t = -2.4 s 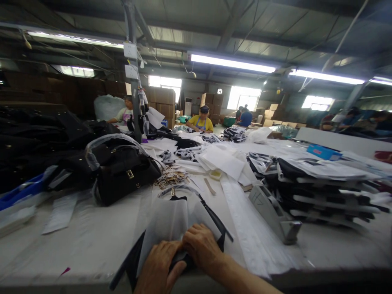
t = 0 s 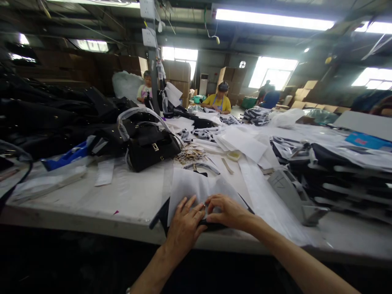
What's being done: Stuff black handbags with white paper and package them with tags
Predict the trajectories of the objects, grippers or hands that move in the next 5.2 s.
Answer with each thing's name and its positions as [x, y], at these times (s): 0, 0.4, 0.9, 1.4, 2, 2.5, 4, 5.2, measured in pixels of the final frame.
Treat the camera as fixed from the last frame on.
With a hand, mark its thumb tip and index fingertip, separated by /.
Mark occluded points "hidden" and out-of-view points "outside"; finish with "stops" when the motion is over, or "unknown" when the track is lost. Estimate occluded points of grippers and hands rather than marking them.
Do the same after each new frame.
thin white paper sheet: [197, 189] [200, 193] [200, 198] [200, 203] [201, 205] [200, 207] [200, 211] [196, 207]
left hand: [205, 225]/[207, 212] [207, 217]/[206, 209] [201, 199]/[201, 187] [202, 198]/[196, 188] [202, 197]/[195, 188] [196, 188]/[190, 190] [180, 190]/[185, 186] [207, 218]/[209, 215]
right hand: [208, 218]/[207, 215] [210, 237]/[200, 206] [201, 181]/[198, 181] [201, 181]/[203, 168] [199, 186]/[199, 191] [197, 186]/[201, 189] [201, 189]/[197, 183] [207, 207]/[202, 203]

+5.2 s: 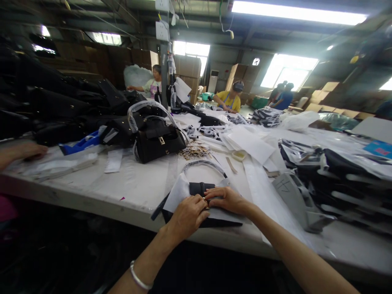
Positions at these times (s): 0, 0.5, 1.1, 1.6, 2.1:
left hand: [207, 213]/[209, 210] [207, 216]/[209, 200] [211, 225]/[206, 216] [211, 219]/[211, 215] [209, 218]/[208, 210]
right hand: [208, 202]/[203, 198] [224, 214]/[218, 210] [208, 199]/[200, 193] [206, 207]/[200, 199] [206, 206]/[200, 206]

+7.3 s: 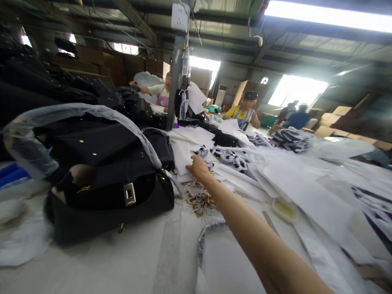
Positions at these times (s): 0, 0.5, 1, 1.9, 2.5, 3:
folded white foam pad: [183, 157] [189, 162] [275, 214] outside outside outside
right hand: [188, 169]/[191, 160] [197, 172]/[198, 164] [336, 268]/[353, 272] unknown

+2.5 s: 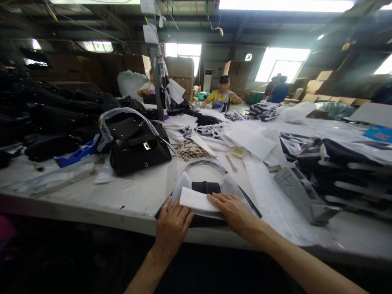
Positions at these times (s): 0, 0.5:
folded white foam pad: [201, 202] [210, 203]
left hand: [193, 211]/[194, 208] [203, 201]/[205, 192]

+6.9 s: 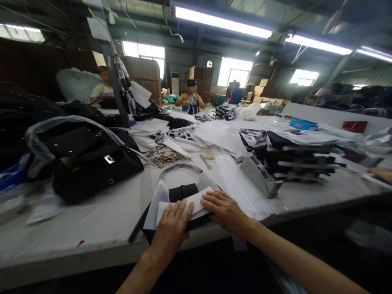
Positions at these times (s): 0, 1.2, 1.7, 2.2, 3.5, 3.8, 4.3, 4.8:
narrow white foam strip: hidden [182, 139] [178, 134] [223, 178] [206, 214] [207, 214] [207, 220] [207, 210]
right hand: [209, 214]/[199, 203] [187, 143]/[187, 140] [186, 140]/[186, 138] [229, 161]/[225, 162] [197, 218]/[194, 229] [199, 219]/[198, 224] [200, 214]/[192, 222] [195, 217]/[193, 220]

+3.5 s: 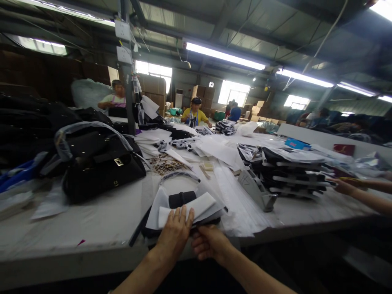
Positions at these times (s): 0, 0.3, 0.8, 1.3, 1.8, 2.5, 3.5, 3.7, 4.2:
black handbag with wrapped handle: [183, 214] [183, 214] [181, 219] [181, 218] [172, 190] [177, 194] [184, 203] [177, 204] [178, 202]
thin white paper sheet: [178, 211] [178, 211] [176, 214] [176, 210] [160, 174] [170, 179] [183, 199] [175, 201] [177, 199]
folded white foam pad: [187, 210] [187, 210] [184, 213] [183, 210] hidden hidden [186, 203] [178, 206] [178, 204]
narrow white foam strip: [205, 221] [207, 220] [207, 224] [207, 214] [169, 190] [179, 192] [191, 215] [185, 216] hidden
clear plastic strip: hidden hidden hidden hidden [221, 203] [204, 208] [189, 179] [185, 186] [189, 179]
left hand: [180, 227]/[192, 211] [179, 227]/[192, 211] [175, 237]/[190, 214] [175, 223]/[187, 207] [157, 207]/[153, 190] [164, 206]/[164, 188] [181, 213]/[190, 202] [175, 216]/[184, 204] [172, 216]/[185, 204]
right hand: [196, 225]/[193, 236] [199, 225]/[197, 230] [200, 218]/[192, 227] [195, 219]/[193, 223] [218, 202]/[217, 196] [204, 200]/[200, 197] [189, 177]/[190, 178] [183, 186]/[184, 180] [186, 180]/[187, 179]

